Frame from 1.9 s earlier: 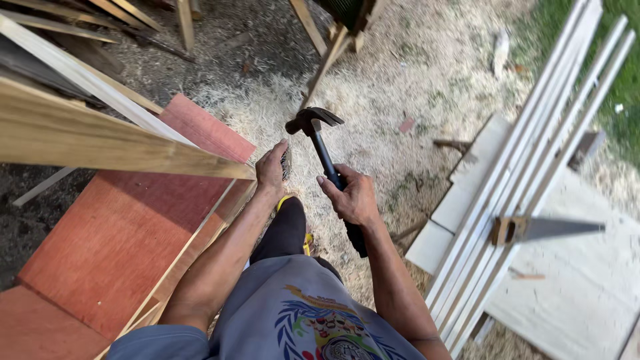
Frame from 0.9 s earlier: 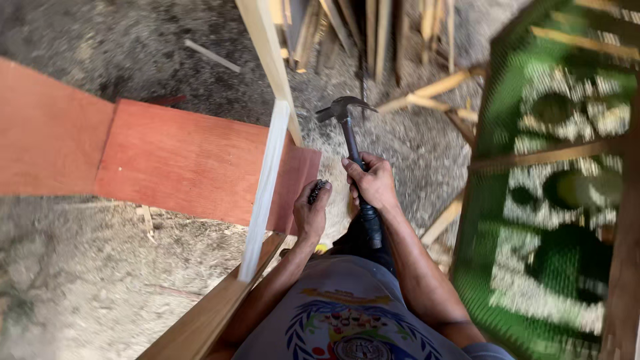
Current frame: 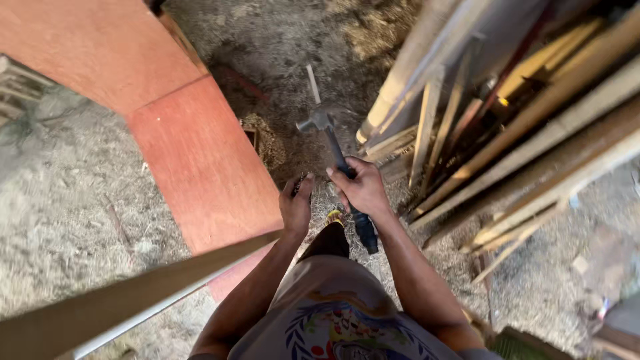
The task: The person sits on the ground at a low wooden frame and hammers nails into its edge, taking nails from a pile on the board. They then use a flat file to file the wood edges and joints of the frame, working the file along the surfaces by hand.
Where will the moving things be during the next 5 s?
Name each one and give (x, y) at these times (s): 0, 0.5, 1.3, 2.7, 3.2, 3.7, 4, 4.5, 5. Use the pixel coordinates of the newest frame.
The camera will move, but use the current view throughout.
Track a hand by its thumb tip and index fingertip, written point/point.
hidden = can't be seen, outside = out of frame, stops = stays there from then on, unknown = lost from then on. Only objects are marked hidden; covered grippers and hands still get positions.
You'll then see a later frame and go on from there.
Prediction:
claw hammer with black handle: (344, 170) (276, 92) (215, 38) (192, 91) (189, 93) (192, 94) (196, 72) (202, 55) (207, 58)
ball-shaped clump of nails: (297, 187) (257, 157) (229, 90) (187, 111) (186, 114) (185, 118) stops
left hand: (310, 175)/(310, 175) (260, 149)/(260, 152) (224, 84)/(228, 101) (193, 118)/(186, 118) (176, 117)/(170, 120) (171, 106)/(173, 107) (174, 98)/(174, 101) (188, 95)/(188, 92) (191, 96)/(191, 94)
right hand: (330, 172)/(334, 177) (268, 100)/(274, 103) (218, 45)/(225, 43) (195, 95)/(201, 95) (194, 99)/(195, 100) (197, 96)/(195, 100) (202, 74)/(199, 77) (208, 58)/(206, 56) (212, 58)/(210, 57)

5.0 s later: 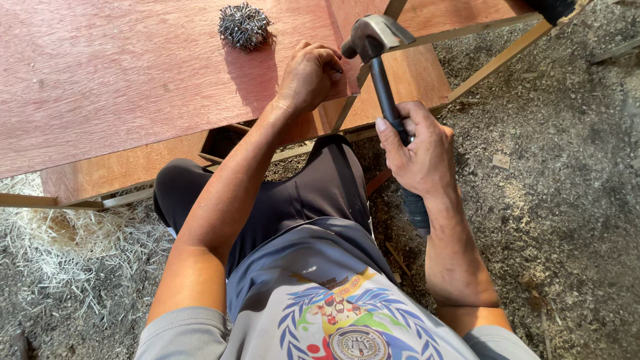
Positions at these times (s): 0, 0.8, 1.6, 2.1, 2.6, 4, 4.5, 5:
claw hammer with black handle: (388, 108) (385, 114) (374, 115) (371, 115) (375, 113) (355, 108) (365, 103) (364, 104)
small steel nail: hidden hidden hidden hidden hidden hidden (227, 11) (232, 24)
left hand: (332, 73)/(336, 72) (334, 75)/(334, 79) (335, 107)/(307, 58) (305, 81)/(312, 61) (308, 90)/(309, 81) (244, 20)/(245, 20) (232, 20)/(233, 15) (232, 20)/(236, 16)
right hand: (382, 120)/(392, 118) (373, 120)/(379, 121) (364, 123)/(374, 123) (359, 119)/(367, 117) (371, 119)/(374, 117) (345, 113)/(352, 114) (353, 108)/(364, 113) (348, 107)/(360, 114)

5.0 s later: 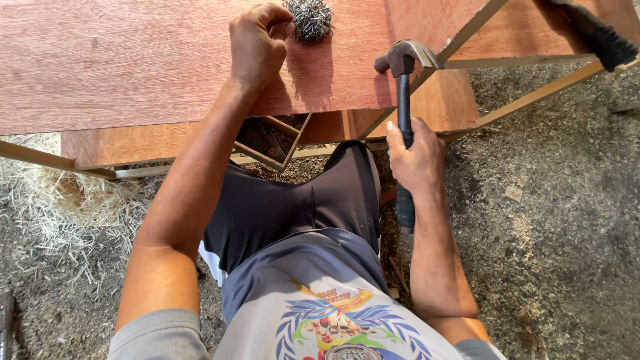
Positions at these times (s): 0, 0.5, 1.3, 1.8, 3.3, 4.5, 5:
claw hammer with black handle: (404, 122) (402, 122) (394, 122) (382, 129) (393, 110) (371, 123) (382, 111)
small steel nail: (288, 22) (305, 48) (329, 85) (329, 86) (328, 91) hidden hidden
left hand: (288, 18)/(294, 15) (308, 61)/(319, 67) (323, 85)/(325, 81) (323, 85)/(324, 86) (309, 87)/(320, 92) (306, 85)/(312, 84) (306, 84)/(306, 80)
right hand: (388, 123)/(397, 131) (389, 125)/(392, 131) (381, 136)/(387, 136) (373, 141)/(379, 137) (393, 122)/(389, 131) (371, 117)/(374, 133) (382, 114)/(384, 126)

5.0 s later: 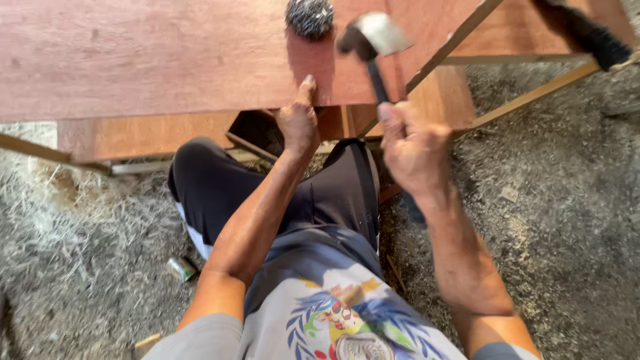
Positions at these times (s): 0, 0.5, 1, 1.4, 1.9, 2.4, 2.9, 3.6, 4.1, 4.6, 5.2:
claw hammer with black handle: (385, 105) (371, 103) (370, 42) (371, 49) (372, 54) (339, 91) (337, 104) (324, 112) (320, 107) (320, 105) (326, 105)
small steel nail: hidden hidden hidden hidden (262, 66) (271, 79) (274, 77) (276, 82) stops
left hand: (308, 81)/(308, 76) (314, 80)/(323, 88) (315, 2)/outside outside (263, 69)/(265, 67) (269, 90)/(271, 86) (271, 89)/(273, 84) (272, 81)/(276, 83) (214, 99)/(217, 111) (245, 68)/(258, 69) (249, 70)/(256, 65)
right hand: (385, 107)/(386, 120) (375, 101)/(376, 120) (358, 31)/(356, 53) (359, 37)/(357, 58) (358, 48)/(358, 67) (328, 98)/(335, 102) (330, 115)/(340, 115) (318, 119)/(330, 119) (312, 114)/(326, 114) (311, 108)/(322, 110) (325, 106)/(332, 114)

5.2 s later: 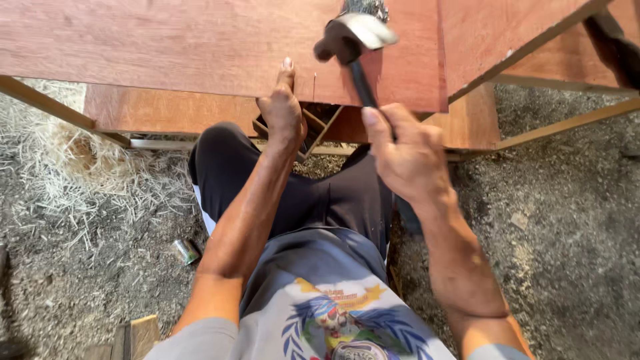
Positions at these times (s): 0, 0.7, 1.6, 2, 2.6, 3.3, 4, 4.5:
claw hammer with black handle: (370, 108) (406, 95) (408, 42) (417, 45) (412, 40) (301, 43) (322, 55) (365, 68)
small steel nail: hidden hidden hidden hidden hidden hidden (270, 57) (264, 72)
left hand: (287, 62)/(293, 57) (289, 65)/(294, 62) (365, 17)/outside (357, 11)/(346, 8) (343, 18)/(344, 18) (261, 25)/(262, 23) (268, 56)/(272, 56) (257, 66)/(261, 74)
right hand: (370, 109)/(373, 118) (395, 101)/(390, 113) (411, 26)/(394, 54) (423, 34)/(402, 57) (407, 44)/(397, 65) (296, 50)/(294, 64) (317, 56)/(310, 69) (335, 79)/(348, 75)

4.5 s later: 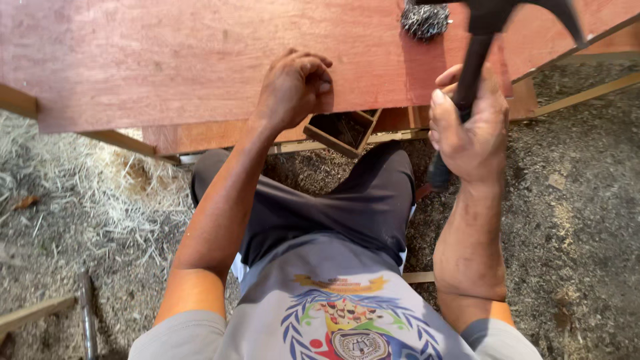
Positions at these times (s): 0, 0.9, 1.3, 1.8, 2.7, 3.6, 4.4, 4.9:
claw hammer with black handle: (468, 80) (417, 97) (413, 95) (416, 86) (482, 62) (429, 69) (408, 95) (441, 73)
left hand: (318, 77)/(324, 84) (314, 84)/(319, 86) (319, 87)/(321, 87) (271, 107)/(267, 118) (301, 75)/(304, 66) (303, 67)/(305, 60) (300, 70)/(302, 62) (327, 84)/(344, 111)
right hand: (440, 94)/(443, 86) (408, 98)/(425, 101) (405, 98)/(416, 81) (410, 89)/(420, 79) (451, 68)/(464, 60) (423, 90)/(429, 69) (407, 93)/(409, 64) (422, 72)/(425, 66)

